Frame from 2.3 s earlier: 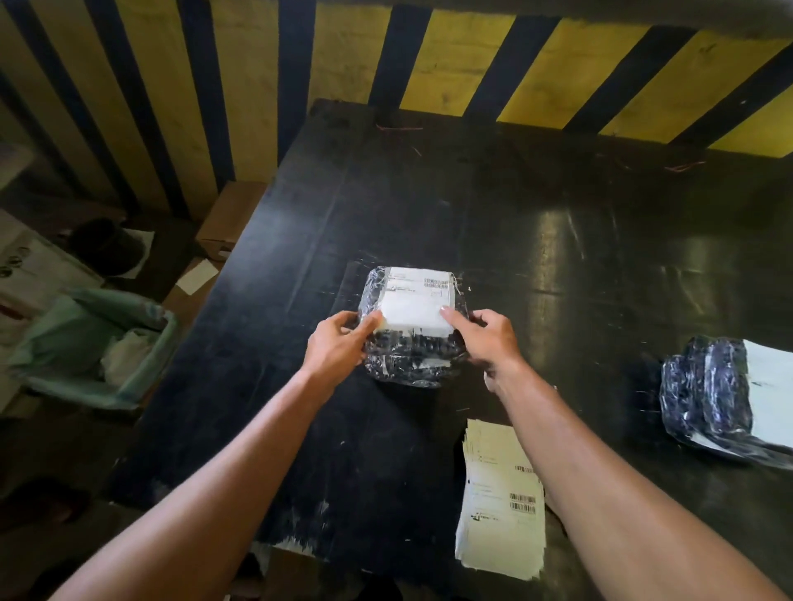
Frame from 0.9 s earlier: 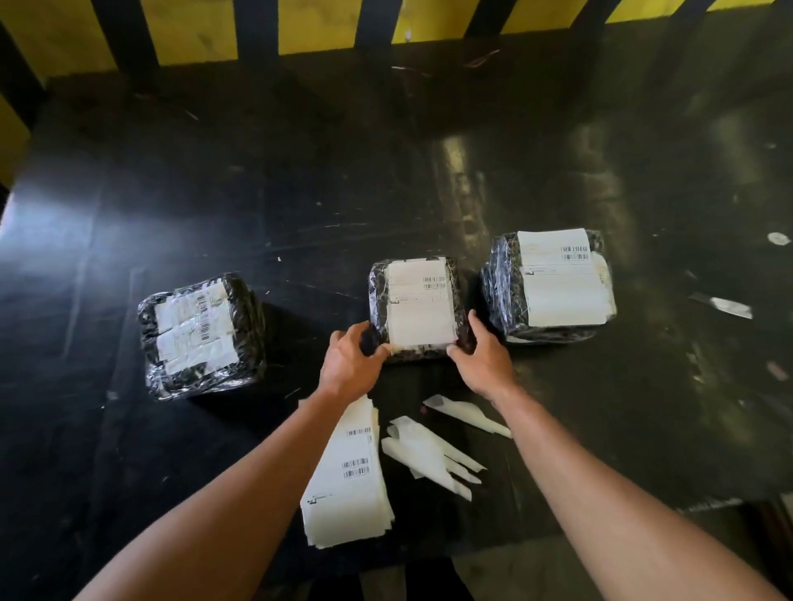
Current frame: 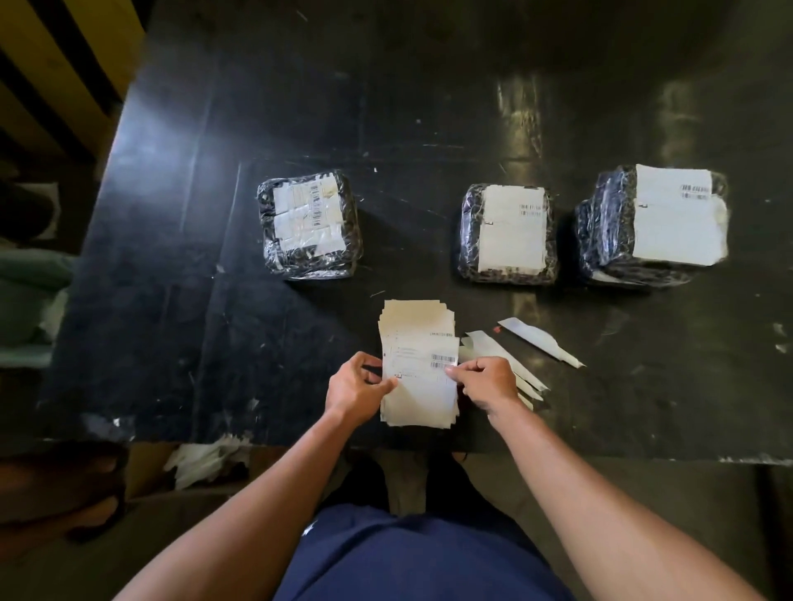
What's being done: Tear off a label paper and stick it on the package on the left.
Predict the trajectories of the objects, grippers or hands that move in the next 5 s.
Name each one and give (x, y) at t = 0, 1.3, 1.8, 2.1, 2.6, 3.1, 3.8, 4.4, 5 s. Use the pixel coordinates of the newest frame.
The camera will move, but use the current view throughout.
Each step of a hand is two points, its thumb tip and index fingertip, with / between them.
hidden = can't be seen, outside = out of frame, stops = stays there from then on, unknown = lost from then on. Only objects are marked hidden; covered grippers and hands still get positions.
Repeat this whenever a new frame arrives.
white barcode label: (420, 378) (446, 342) (409, 303) (409, 309) (412, 311) (467, 311) (466, 334) (401, 273) (335, 272)
translucent label backing sheet: hidden hidden hidden hidden hidden hidden hidden (454, 276) (581, 281)
left hand: (395, 376)/(379, 364) (411, 326)/(401, 321) (388, 282)/(396, 271) (389, 281)/(401, 269) (391, 282)/(401, 275) (420, 276)/(418, 256) (417, 290)/(425, 296) (348, 271)/(359, 277) (274, 264)/(284, 272)
right hand: (445, 371)/(451, 377) (470, 341)/(470, 342) (492, 266)/(477, 274) (490, 261)/(481, 275) (489, 268)/(482, 283) (465, 275)/(472, 284) (435, 298)/(436, 302) (493, 274)/(493, 276) (620, 289)/(625, 288)

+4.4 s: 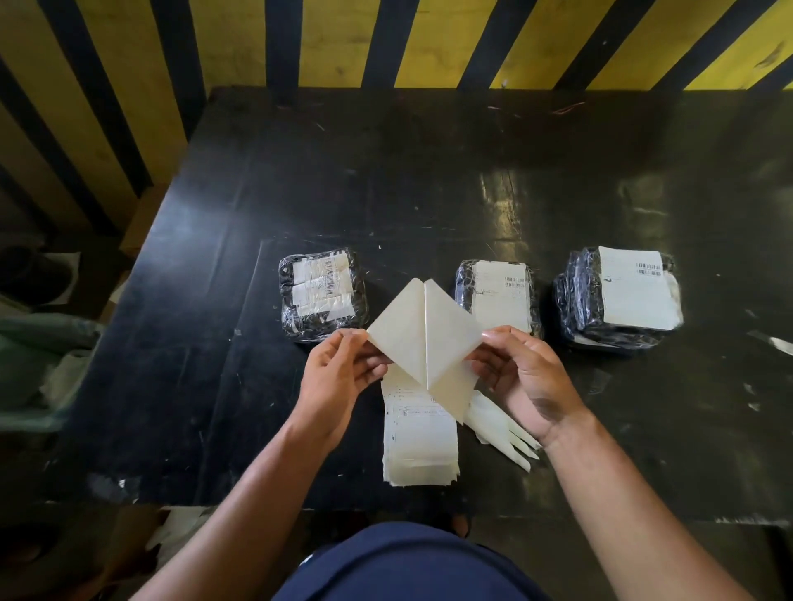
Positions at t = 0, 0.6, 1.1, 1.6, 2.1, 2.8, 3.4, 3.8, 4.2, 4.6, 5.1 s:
white barcode label: (406, 335) (349, 334) (401, 365) (417, 370) (407, 372) (343, 317) (322, 288) stops
translucent label backing sheet: (451, 337) (558, 342) (496, 411) (503, 405) stops
left hand: (362, 333)/(372, 339) (298, 327)/(307, 334) (356, 347)/(364, 355) (376, 354)/(387, 361) (338, 341)/(366, 355) (312, 314)/(311, 320) (298, 281)/(291, 284) (299, 283)/(290, 287) (315, 315)/(312, 283) (324, 323)/(309, 284) (325, 333)/(308, 285)
right hand: (483, 336)/(483, 337) (591, 349)/(595, 348) (515, 404)/(518, 405) (470, 398)/(482, 396) (428, 374)/(433, 379) (368, 314)/(372, 319) (343, 279)/(347, 281) (345, 281)/(348, 283) (331, 302)/(327, 284) (323, 277)/(322, 245) (343, 293)/(334, 266)

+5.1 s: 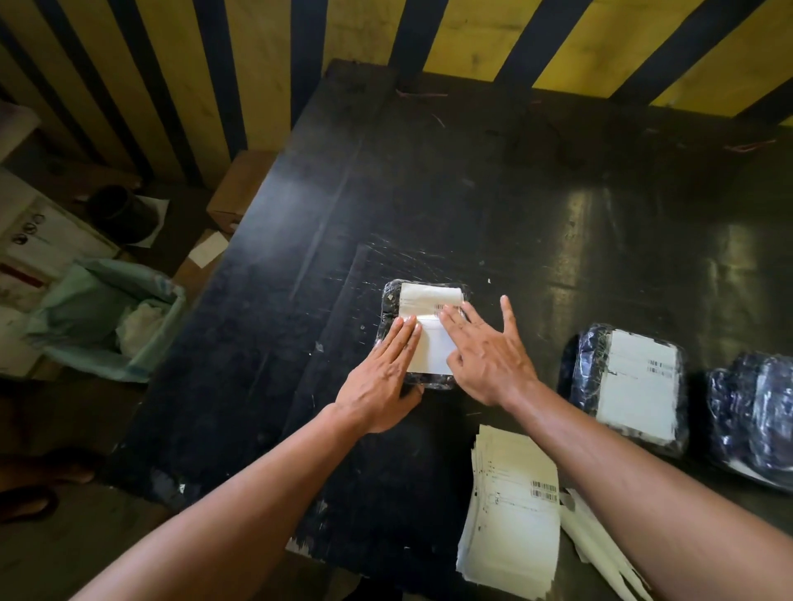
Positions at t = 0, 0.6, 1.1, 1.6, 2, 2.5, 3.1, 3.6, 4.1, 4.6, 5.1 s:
black plastic-wrapped package: (425, 328) (425, 328) (425, 328) (425, 328) (425, 328) (425, 328) (425, 328) (425, 328) (424, 330) (426, 316) (494, 305)
white barcode label: (429, 328) (429, 328) (429, 328) (429, 328) (429, 328) (429, 328) (429, 328) (429, 328) (427, 327) (426, 307) (497, 300)
left hand: (422, 383)/(413, 322) (421, 392)/(413, 322) (421, 399)/(416, 328) (407, 420)/(412, 353) (402, 396)/(412, 340) (408, 352)/(409, 305) (433, 328)/(419, 300) (411, 300)/(393, 262) (397, 346)/(392, 336) (387, 321)/(394, 323) (447, 322)/(444, 299)
right hand: (456, 346)/(446, 306) (466, 389)/(465, 338) (458, 409)/(457, 353) (441, 396)/(444, 343) (444, 397)/(445, 342) (442, 396)/(444, 338) (443, 398)/(446, 336) (441, 401)/(443, 339) (455, 339)/(468, 343) (456, 314)/(460, 328) (525, 325)/(518, 327)

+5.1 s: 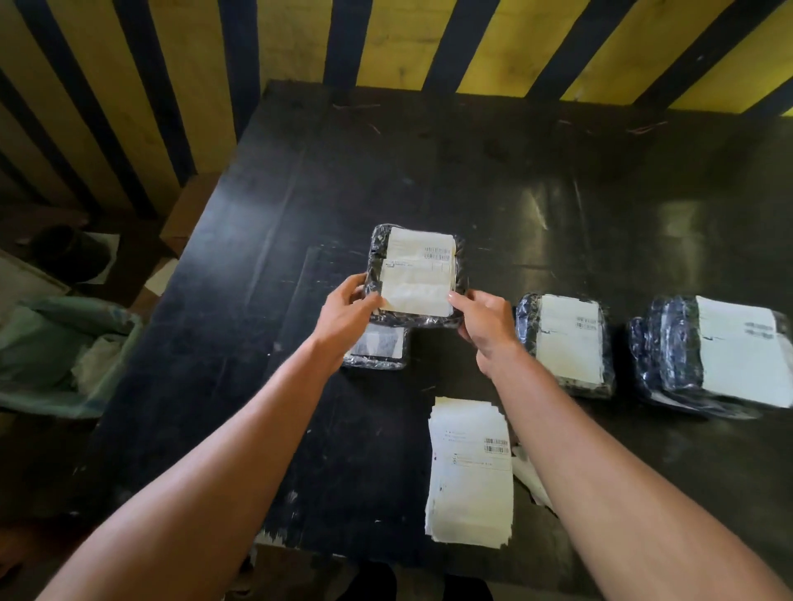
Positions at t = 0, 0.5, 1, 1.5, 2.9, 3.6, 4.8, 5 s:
black plastic-wrapped package: (416, 276) (568, 327) (569, 336) stops
white barcode label: (418, 271) (571, 325) (577, 333) stops
white barcode label: hidden hidden hidden (471, 479) (467, 424) (472, 428) (507, 422) (489, 398)
left hand: (381, 300)/(378, 281) (536, 352)/(521, 322) (489, 380)/(473, 356) (439, 479)/(420, 467) (450, 403)/(462, 390) (457, 405)/(471, 393) (464, 401)/(475, 407) (442, 394)/(455, 398)
right hand: (451, 293)/(446, 297) (601, 357)/(597, 348) (591, 412)/(608, 384) (487, 475)/(504, 477) (545, 398)/(537, 402) (539, 398)/(538, 412) (523, 403)/(528, 423) (542, 398)/(553, 409)

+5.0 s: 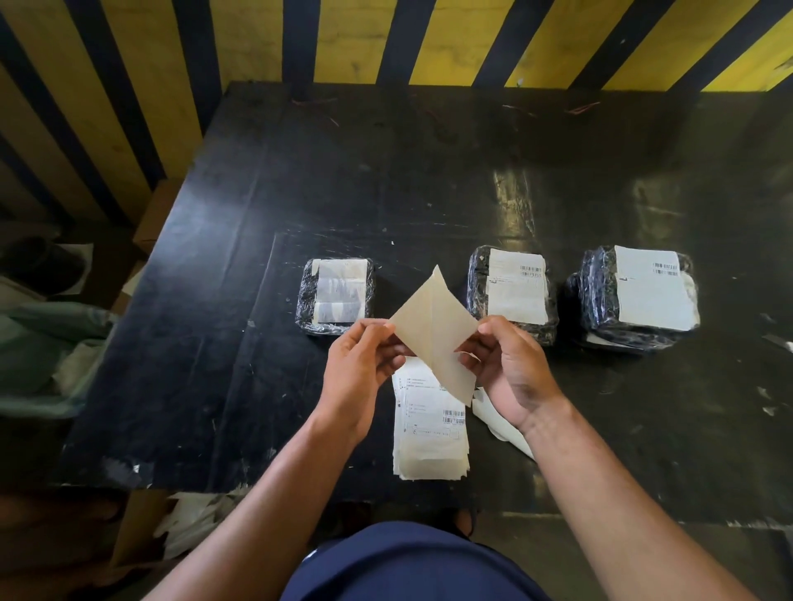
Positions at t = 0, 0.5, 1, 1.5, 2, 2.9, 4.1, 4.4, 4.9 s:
white barcode label: (428, 328) (393, 322) (374, 343) (433, 368) (434, 359) (373, 329) (337, 288) stops
translucent label backing sheet: (456, 332) (483, 338) (564, 363) (506, 409) (534, 398) stops
left hand: (389, 328)/(398, 329) (341, 332)/(347, 330) (347, 338)/(355, 336) (398, 359)/(406, 358) (396, 349)/(405, 346) (341, 332)/(342, 337) (319, 284)/(308, 283) (320, 287)/(309, 285) (322, 299)/(325, 284)
right hand: (473, 327)/(479, 331) (531, 353)/(532, 355) (598, 360)/(596, 373) (535, 408)/(538, 409) (438, 397)/(455, 391) (402, 332)/(405, 335) (359, 288)/(361, 289) (360, 290)/(360, 290) (358, 291)/(362, 284)

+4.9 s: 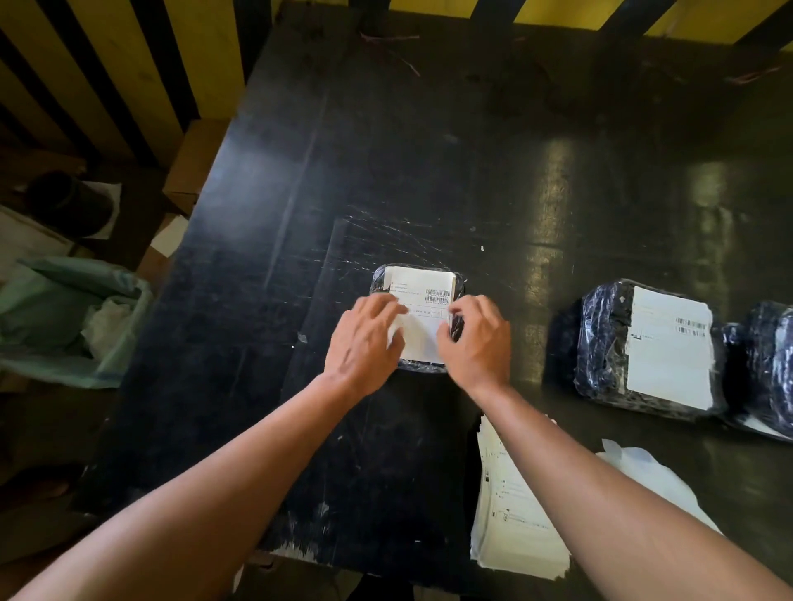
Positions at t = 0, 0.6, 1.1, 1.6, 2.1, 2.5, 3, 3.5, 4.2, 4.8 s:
left hand: (398, 328)/(402, 306) (411, 357)/(403, 308) (410, 360)/(403, 307) (407, 374)/(404, 307) (401, 383)/(404, 308) (400, 386)/(404, 310) (412, 405)/(416, 335) (401, 390)/(411, 328) (401, 348)/(404, 306) (416, 318)/(412, 282)
right hand: (446, 323)/(451, 314) (424, 303)/(431, 264) (434, 341)/(430, 298) (441, 366)/(439, 318) (431, 387)/(433, 335) (412, 403)/(413, 343) (435, 386)/(429, 332) (439, 385)/(430, 328) (439, 393)/(431, 328) (435, 391)/(433, 326)

